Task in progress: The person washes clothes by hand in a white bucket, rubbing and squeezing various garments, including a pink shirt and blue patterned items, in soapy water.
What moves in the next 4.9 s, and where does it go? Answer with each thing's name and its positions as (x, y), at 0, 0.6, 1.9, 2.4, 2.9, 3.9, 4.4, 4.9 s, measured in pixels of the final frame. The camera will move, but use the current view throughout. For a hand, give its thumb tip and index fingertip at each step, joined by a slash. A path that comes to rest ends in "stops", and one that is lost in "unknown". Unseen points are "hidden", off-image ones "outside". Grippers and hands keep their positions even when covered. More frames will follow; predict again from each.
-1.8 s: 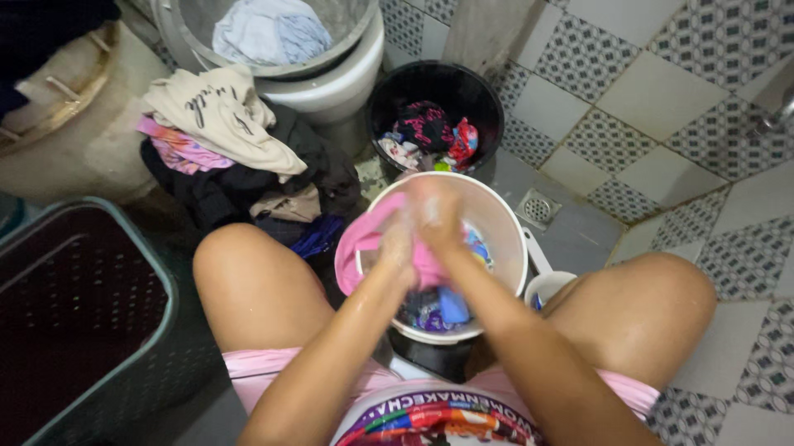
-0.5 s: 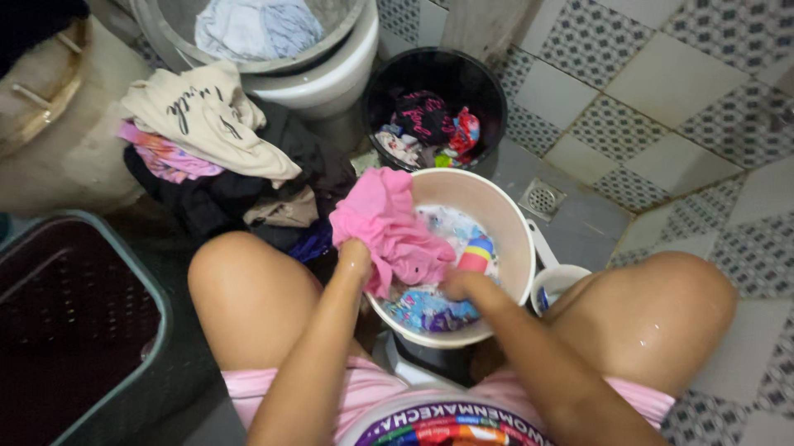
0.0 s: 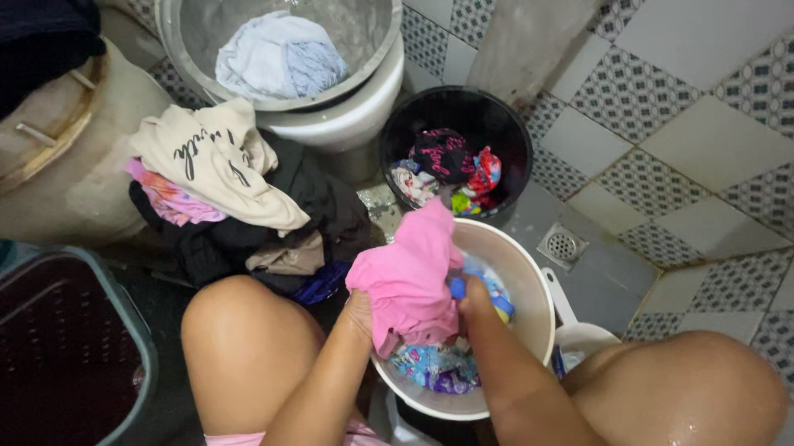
pink garment: (407, 275) (430, 312) (425, 307) (417, 303) (407, 318) (431, 309) (412, 301) (404, 282)
blue soap bar: (458, 289) hidden (468, 366) stops
left hand: (383, 251)/(407, 264) (420, 278)/(449, 287) (404, 264)/(444, 273) (403, 260)/(442, 275) (410, 268)/(446, 283) (415, 234)/(436, 250) (369, 283)/(371, 266) (411, 250)/(425, 248)
right hand: (453, 268)/(449, 267) (438, 271)/(430, 259) (415, 265)/(441, 234) (474, 257)/(468, 251) (456, 234)/(457, 232) (462, 239)/(458, 255) (463, 273)/(461, 281) (433, 249)/(422, 237)

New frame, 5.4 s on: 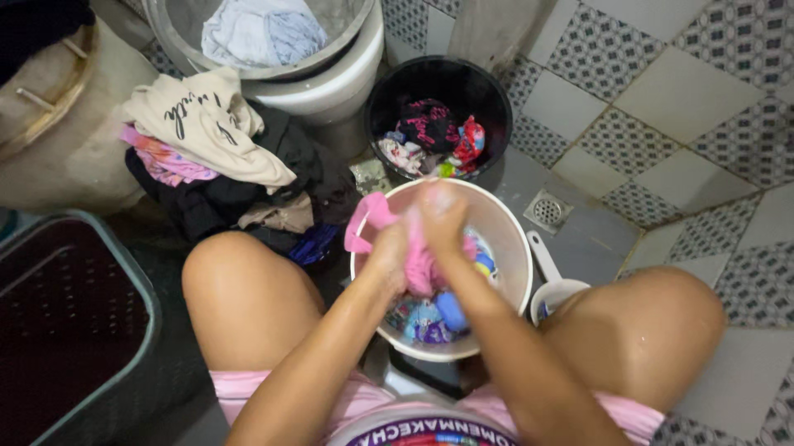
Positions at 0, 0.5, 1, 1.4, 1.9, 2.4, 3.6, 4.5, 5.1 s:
pink garment: (409, 248) (442, 233) (441, 250) (424, 242) (431, 224) (419, 243) (416, 272) (422, 263) (419, 258)
left hand: (418, 210)/(431, 212) (458, 192)/(469, 207) (410, 234)/(410, 221) (393, 203)/(401, 202) (391, 194)/(427, 174) (381, 234)/(373, 217) (415, 186)/(432, 162) (423, 242)/(408, 189) (400, 206)/(387, 198)
right hand: (428, 186)/(425, 185) (481, 202)/(468, 210) (467, 188)/(449, 188) (458, 188)/(440, 197) (419, 251)/(413, 244) (436, 209)/(432, 209) (431, 270)/(435, 259) (449, 242)/(443, 228) (429, 200)/(424, 196)

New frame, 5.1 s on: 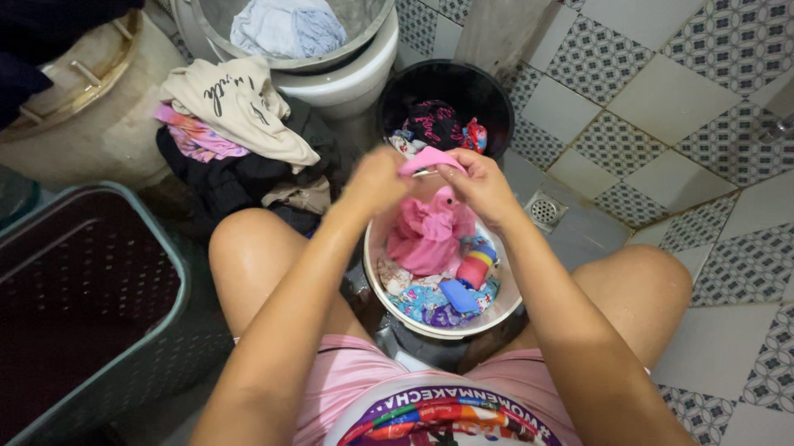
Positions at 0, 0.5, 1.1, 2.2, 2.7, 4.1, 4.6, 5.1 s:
pink garment: (428, 225) (431, 230) (434, 217) (416, 207) (430, 197) (411, 227) (427, 228) (434, 215)
left hand: (411, 178)/(399, 171) (435, 210)/(437, 209) (437, 237)/(422, 204) (386, 130)/(428, 137) (437, 223)/(443, 211) (375, 179)/(404, 187) (412, 182)/(425, 191) (408, 164)/(433, 173)
right hand: (441, 169)/(436, 166) (472, 175)/(443, 193) (455, 208)/(445, 198) (435, 210)/(433, 172) (424, 129)/(411, 122) (455, 252)/(458, 256) (425, 190)/(426, 197) (397, 199)/(397, 208)

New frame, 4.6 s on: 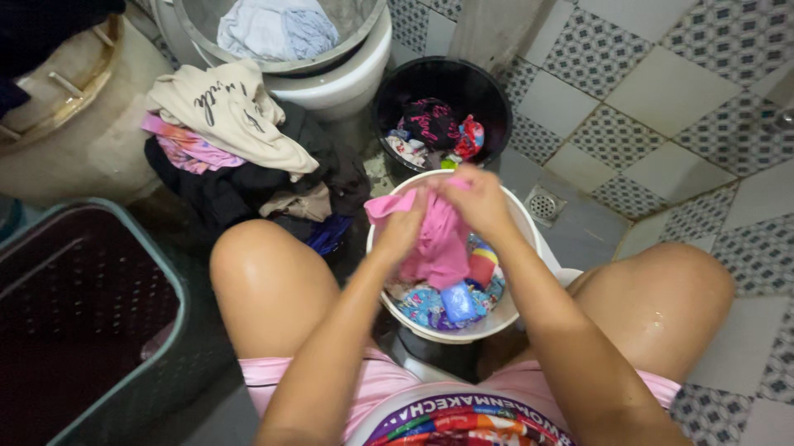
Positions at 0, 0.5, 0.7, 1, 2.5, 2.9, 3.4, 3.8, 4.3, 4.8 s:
pink garment: (434, 235) (440, 222) (419, 223) (414, 241) (426, 241) (412, 226) (458, 229) (440, 248) (415, 215) (448, 231)
left hand: (417, 189)/(430, 197) (412, 171)/(438, 180) (404, 170)/(429, 179) (397, 193)/(399, 202) (423, 177)/(435, 179) (399, 165)/(401, 174) (423, 197)/(428, 203) (464, 243)/(471, 234) (431, 178)/(441, 178) (436, 180)/(461, 188)
right hand: (431, 197)/(432, 204) (401, 206)/(401, 215) (435, 171)/(434, 188) (450, 206)/(444, 215) (422, 173)/(414, 178) (439, 192)/(436, 206) (422, 184)/(415, 196) (422, 167)/(417, 171) (429, 208)/(430, 197) (465, 171)/(469, 196)

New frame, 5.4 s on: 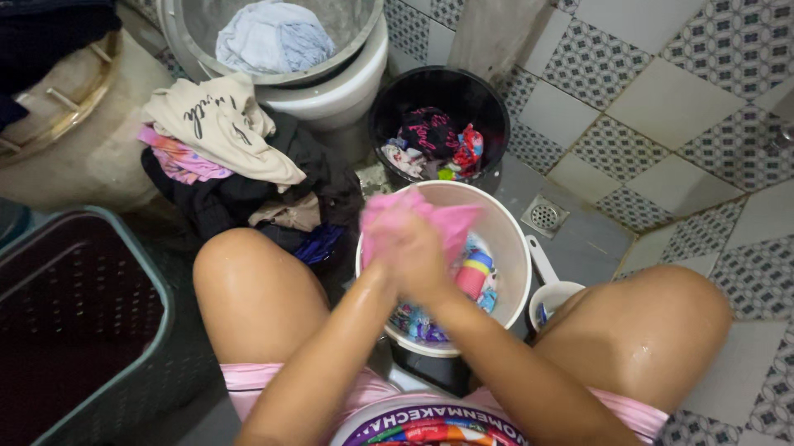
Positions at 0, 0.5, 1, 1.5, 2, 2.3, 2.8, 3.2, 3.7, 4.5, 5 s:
pink garment: (419, 225) (440, 251) (404, 214) (431, 231) (420, 234) (404, 229) (420, 248) (415, 219) (438, 255) (397, 203) (420, 253)
left hand: (407, 203)/(419, 190) (418, 201)/(423, 207) (335, 169)/(403, 168) (421, 201)/(438, 214) (363, 171)/(427, 178) (358, 178)/(402, 176) (414, 197)/(424, 202) (367, 161)/(420, 166) (411, 196)/(431, 199) (326, 152)/(387, 153) (421, 198)/(431, 200)
right hand: (430, 205)/(420, 199) (471, 179)/(466, 210) (462, 201)/(456, 185) (408, 206)/(407, 214) (465, 177)/(450, 164) (402, 226)/(403, 215) (445, 190)/(443, 204) (459, 184)/(447, 174) (430, 176)/(429, 190) (455, 206)/(447, 184) (402, 205)/(401, 204)

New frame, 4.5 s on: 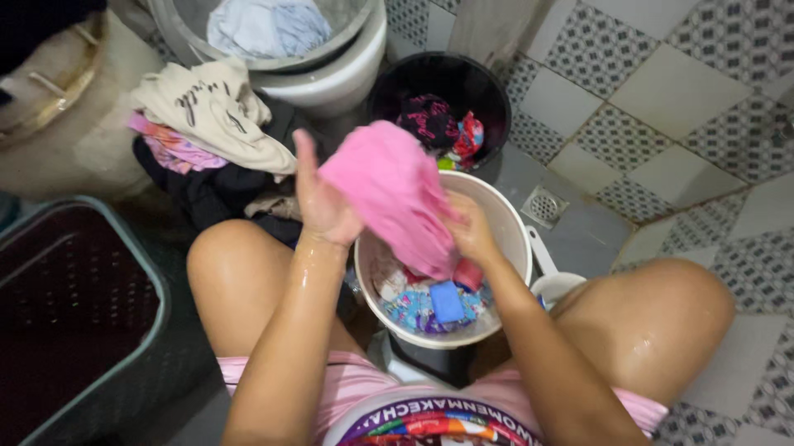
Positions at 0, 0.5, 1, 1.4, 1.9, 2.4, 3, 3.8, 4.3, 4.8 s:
pink garment: (395, 196) (418, 246) (414, 240) (417, 225) (434, 224) (445, 207) (444, 207) (418, 227) (425, 212) (422, 180)
left hand: (319, 144)/(384, 144) (420, 190)/(430, 192) (384, 188)/(403, 185) (390, 183)/(402, 159) (419, 241)/(396, 236) (421, 157)/(436, 158) (420, 177)/(439, 197) (429, 274)/(424, 227) (421, 224)/(411, 207) (455, 211)/(447, 205)
right hand: (454, 199)/(447, 176) (399, 198)/(399, 197) (451, 214)/(449, 208) (423, 228)/(409, 227) (438, 141)/(423, 143) (501, 129)/(493, 110) (468, 127)/(462, 106) (427, 243)/(433, 228) (431, 185)/(431, 181) (395, 127)/(413, 120)

